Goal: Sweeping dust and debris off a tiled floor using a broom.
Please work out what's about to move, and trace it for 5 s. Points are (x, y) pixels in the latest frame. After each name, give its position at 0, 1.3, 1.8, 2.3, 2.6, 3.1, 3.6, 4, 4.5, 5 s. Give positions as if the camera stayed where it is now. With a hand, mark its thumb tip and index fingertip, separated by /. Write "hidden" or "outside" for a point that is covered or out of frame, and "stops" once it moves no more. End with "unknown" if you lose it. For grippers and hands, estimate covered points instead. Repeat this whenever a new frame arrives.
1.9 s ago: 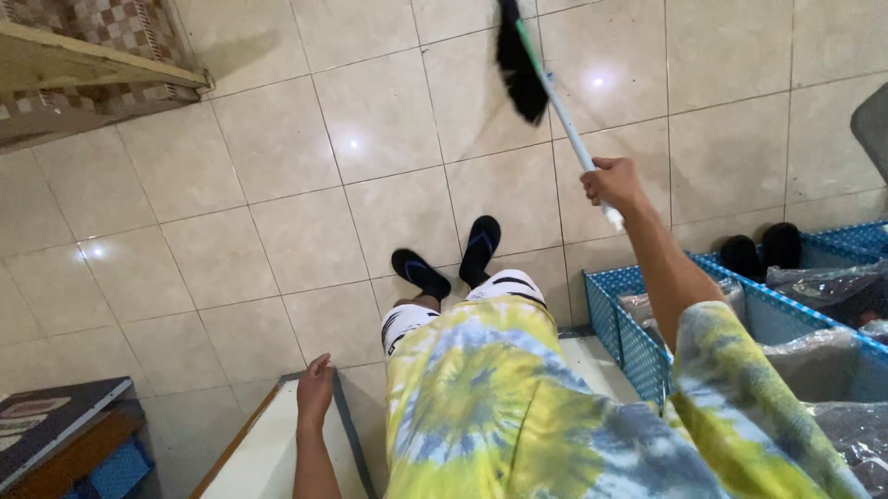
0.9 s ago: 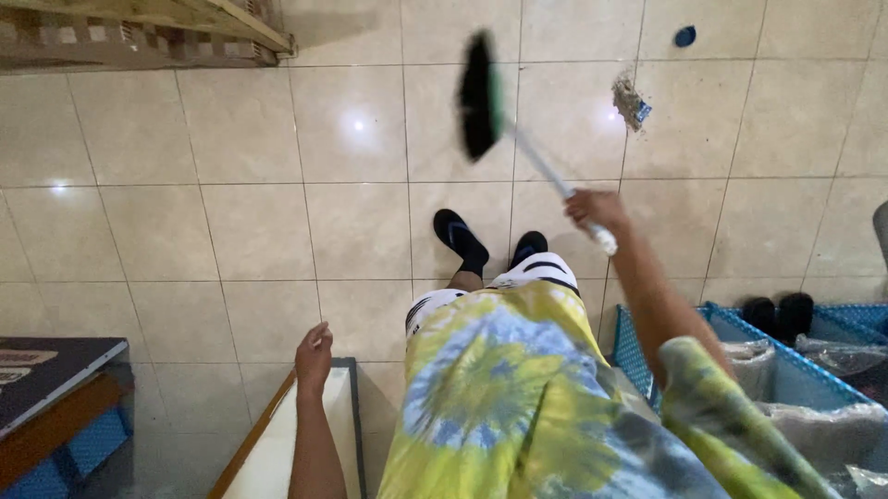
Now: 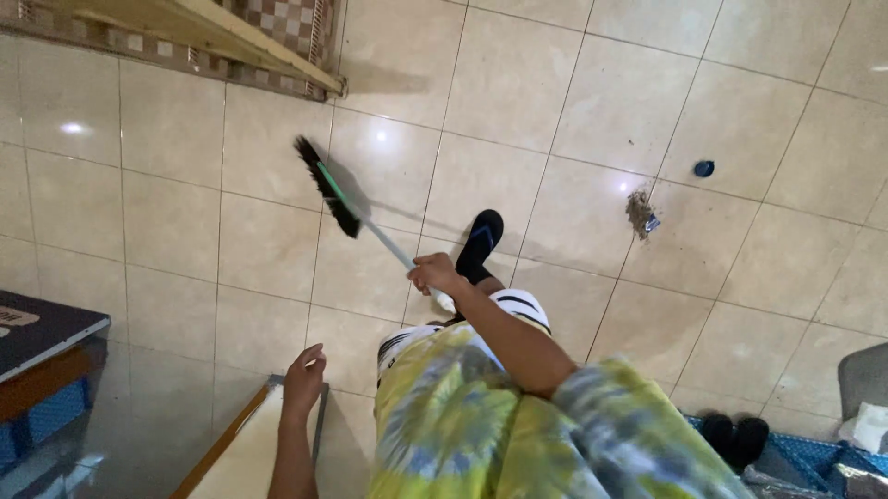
green and black broom with pale handle: (380, 236) (431, 37) outside outside outside outside outside outside outside outside
left hand: (323, 353)/(320, 343) (240, 100)/(243, 90) outside outside outside outside outside outside outside outside
right hand: (422, 259)/(420, 267) (468, 91)/(459, 96) (442, 18)/(437, 25) outside outside outside outside outside outside outside

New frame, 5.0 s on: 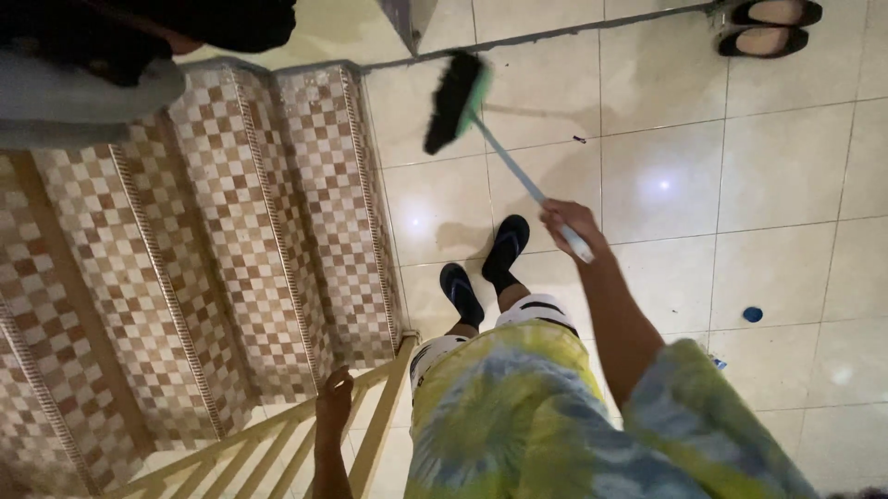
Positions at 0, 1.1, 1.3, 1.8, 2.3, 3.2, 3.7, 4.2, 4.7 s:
green and black broom with pale handle: (506, 159) (573, 151) (619, 151) (697, 66) (702, 138) (723, 187) (733, 144) (698, 181) (697, 225)
left hand: (351, 374)/(349, 363) (362, 351)/(363, 338) (379, 329)/(379, 320) (377, 304)/(374, 294) (398, 284)/(397, 272) (406, 292)/(401, 281) (402, 292)/(395, 281) (421, 291)/(413, 279) (389, 302)/(387, 286)
right hand: (547, 198)/(543, 203) (587, 224)/(579, 222) (638, 238)/(628, 227) (701, 100)/(694, 105) (711, 213)/(701, 208) (725, 269)/(727, 276) (748, 195)/(746, 200) (689, 267)/(687, 269) (681, 292)/(677, 284)

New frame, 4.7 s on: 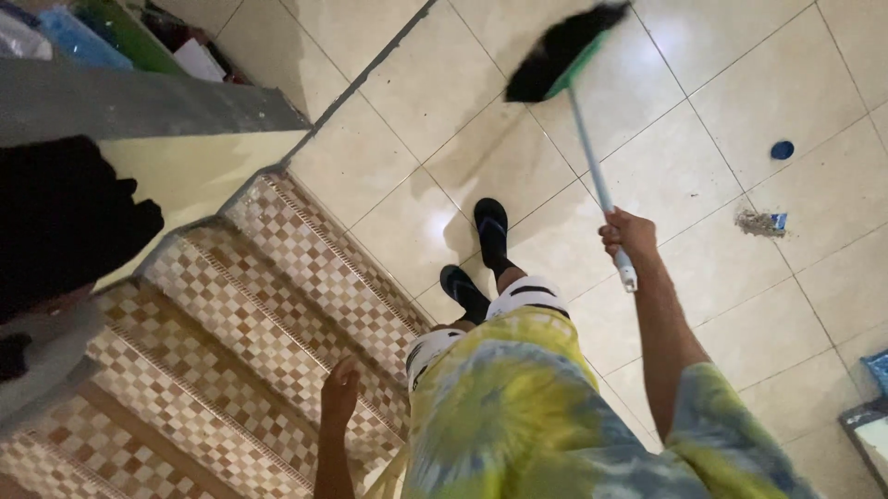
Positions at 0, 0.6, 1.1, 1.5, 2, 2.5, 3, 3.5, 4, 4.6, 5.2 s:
green and black broom with pale handle: (586, 141) (385, 236) (401, 192) (537, 191) (393, 257) (565, 217) (426, 328) (612, 268) (496, 403) (633, 379) (645, 422)
small purple scrap: (490, 95) (490, 95) (490, 95) (490, 95) (490, 95) (611, 76) (637, 65) stops
left hand: (356, 368)/(353, 353) (349, 395)/(348, 382) (344, 432)/(343, 420) (351, 421)/(353, 411) (334, 419)/(336, 407) (354, 447)/(355, 434) (385, 451)/(384, 435) outside/(428, 486) outside/(445, 489) outside outside/(495, 494)
right hand: (608, 215)/(603, 206) (441, 298)/(445, 300) (461, 224)/(453, 221) (560, 245)/(553, 254) (453, 295)/(448, 289) (566, 280)/(566, 279) (482, 371)/(482, 359) (631, 321)/(628, 313) (550, 444)/(544, 429) (636, 422)/(638, 415) (688, 465)/(681, 448)

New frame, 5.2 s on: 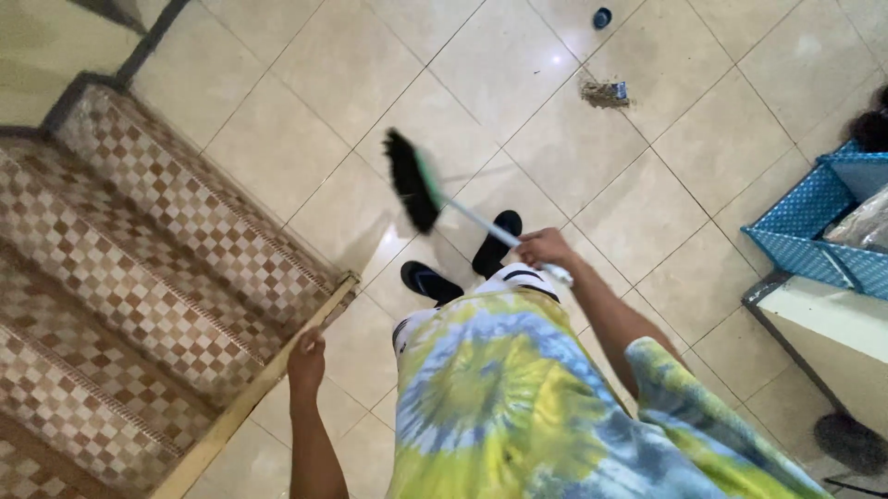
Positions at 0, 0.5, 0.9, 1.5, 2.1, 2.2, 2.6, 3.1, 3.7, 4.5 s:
green and black broom with pale handle: (469, 213) (644, 75) (672, 244) (655, 70) (797, 159) (788, 182) (765, 73) outside outside outside
pile of dust and dirt: (599, 94) (599, 94) (599, 94) (599, 94) (599, 94) (599, 94) (599, 94) (599, 94) outside outside
small blue wrapper: (620, 91) (620, 91) (620, 91) (703, 17) outside stops
left hand: (320, 336)/(315, 327) (381, 314)/(375, 305) (414, 221)/(410, 213) (386, 139)/(382, 135) (461, 124)/(454, 122) (486, 126)/(477, 123) (544, 133)/(531, 129) (593, 79)/(582, 77) (638, 6)/(624, 8) (793, 39)/(768, 40)
right hand: (517, 248)/(515, 242) (659, 169)/(666, 143) (687, 329)/(687, 317) (634, 104)/(635, 106) (774, 240)/(768, 236) (749, 235)/(744, 237) (739, 124)/(740, 125) (872, 202)/(862, 197) (844, 31)/(826, 34) outside

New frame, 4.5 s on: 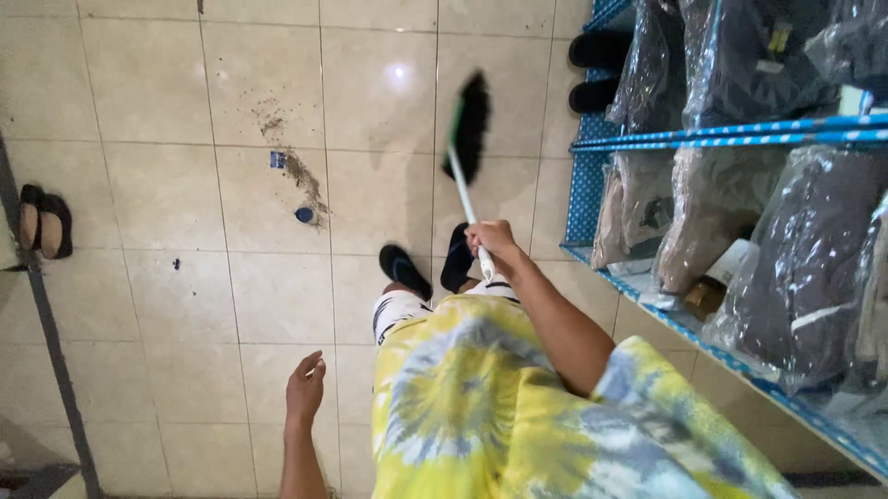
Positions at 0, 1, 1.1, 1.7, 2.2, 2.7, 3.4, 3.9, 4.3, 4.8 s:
green and black broom with pale handle: (462, 184) (431, 21) outside outside outside outside outside outside outside outside
white tissue: hidden hidden outside outside (236, 19) stops
left hand: (322, 363)/(320, 354) (289, 259)/(290, 255) (298, 252)/(298, 250) (383, 247)/(379, 247) (388, 215)/(384, 216) (400, 265)/(396, 265) (348, 275)/(348, 274) (373, 232)/(376, 238) (369, 162)/(367, 170) (347, 183)/(346, 186)
right hand: (471, 230)/(472, 235) (497, 98)/(499, 82) (521, 61)/(524, 38) outside outside outside (398, 5)/(401, 6) outside outside outside

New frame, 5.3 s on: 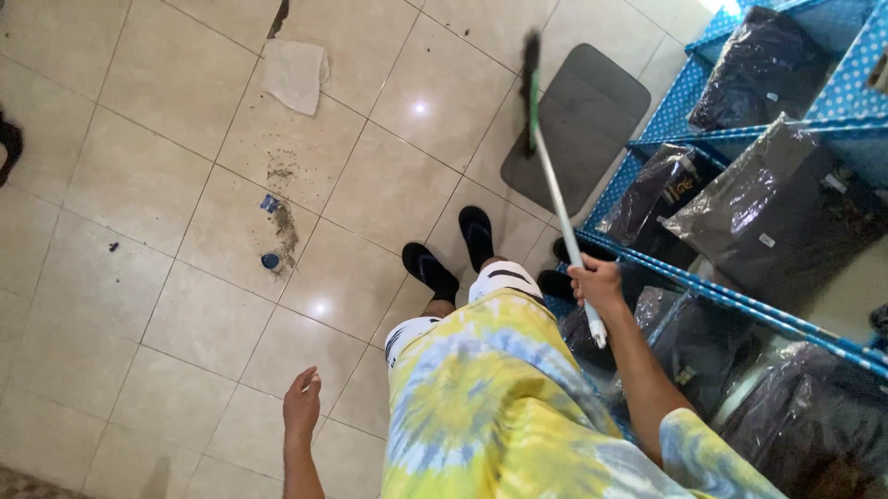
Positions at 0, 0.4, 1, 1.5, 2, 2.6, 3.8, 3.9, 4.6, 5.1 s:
green and black broom with pale handle: (552, 187) (511, 105) (555, 71) (467, 76) (496, 111) (393, 170) (301, 223) (283, 241) (281, 417) (202, 327)
pile of dust and dirt: (284, 223) (284, 223) (284, 223) (284, 223) (284, 223) (284, 223) (233, 295) (224, 305) (200, 336) (125, 284)
small blue wrapper: (269, 204) (269, 204) (269, 204) (269, 204) (269, 204) (269, 204) (269, 204) (269, 204) (269, 204) (161, 326)
blue bottle cap: (271, 261) (271, 261) (271, 261) (271, 261) (271, 261) (271, 261) (271, 261) (271, 261) (271, 261) (146, 317)
left hand: (316, 374)/(315, 365) (348, 386)/(342, 381) (387, 351)/(380, 347) (387, 344)/(381, 338) (417, 369)/(410, 364) (456, 432)/(449, 426) (466, 480)/(462, 473) (457, 479)/(454, 472) outside outside
right hand: (569, 266)/(566, 258) (514, 145)/(510, 153) (597, 148)/(591, 146) (523, 127)/(520, 127) (521, 146)/(526, 154) (465, 220)/(471, 223) (360, 219)/(356, 211) (350, 236)/(353, 232) (315, 380)/(315, 385) (238, 321)/(244, 317)

